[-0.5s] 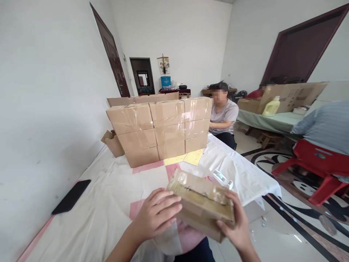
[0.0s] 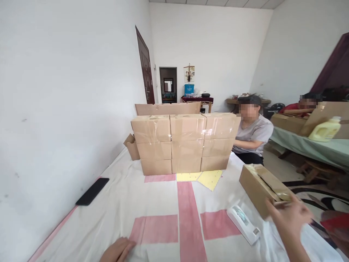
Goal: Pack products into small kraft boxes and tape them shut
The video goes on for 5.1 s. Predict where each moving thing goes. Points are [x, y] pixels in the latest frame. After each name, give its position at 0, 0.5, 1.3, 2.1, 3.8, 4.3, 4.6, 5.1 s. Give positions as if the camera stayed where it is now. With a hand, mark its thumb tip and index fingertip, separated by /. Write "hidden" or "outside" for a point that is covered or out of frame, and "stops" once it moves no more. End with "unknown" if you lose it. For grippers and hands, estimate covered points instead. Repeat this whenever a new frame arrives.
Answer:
taped small kraft box: [235, 201] [246, 173] stops
open small kraft box: [131, 146] [131, 146] [131, 146] [134, 141] hidden [133, 203] stops
purple soft product pack: hidden hidden hidden [159, 150] [177, 220] [191, 213] [190, 214] [198, 218]

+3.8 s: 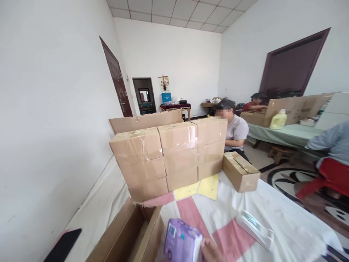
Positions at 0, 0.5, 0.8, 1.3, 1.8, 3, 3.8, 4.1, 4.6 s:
open small kraft box: hidden [127, 254] [130, 255] [131, 253] [134, 255] outside outside outside [192, 249]
purple soft product pack: [183, 242] [196, 226] [195, 228] [204, 229] [205, 206] [178, 232] [183, 241] [192, 236] [192, 236]
right hand: [196, 238]/[195, 237] [204, 241]/[199, 218] [202, 251]/[194, 219] [199, 240]/[195, 225] [196, 212]/[193, 202] outside outside [192, 239]/[179, 234] [238, 247]/[211, 243]

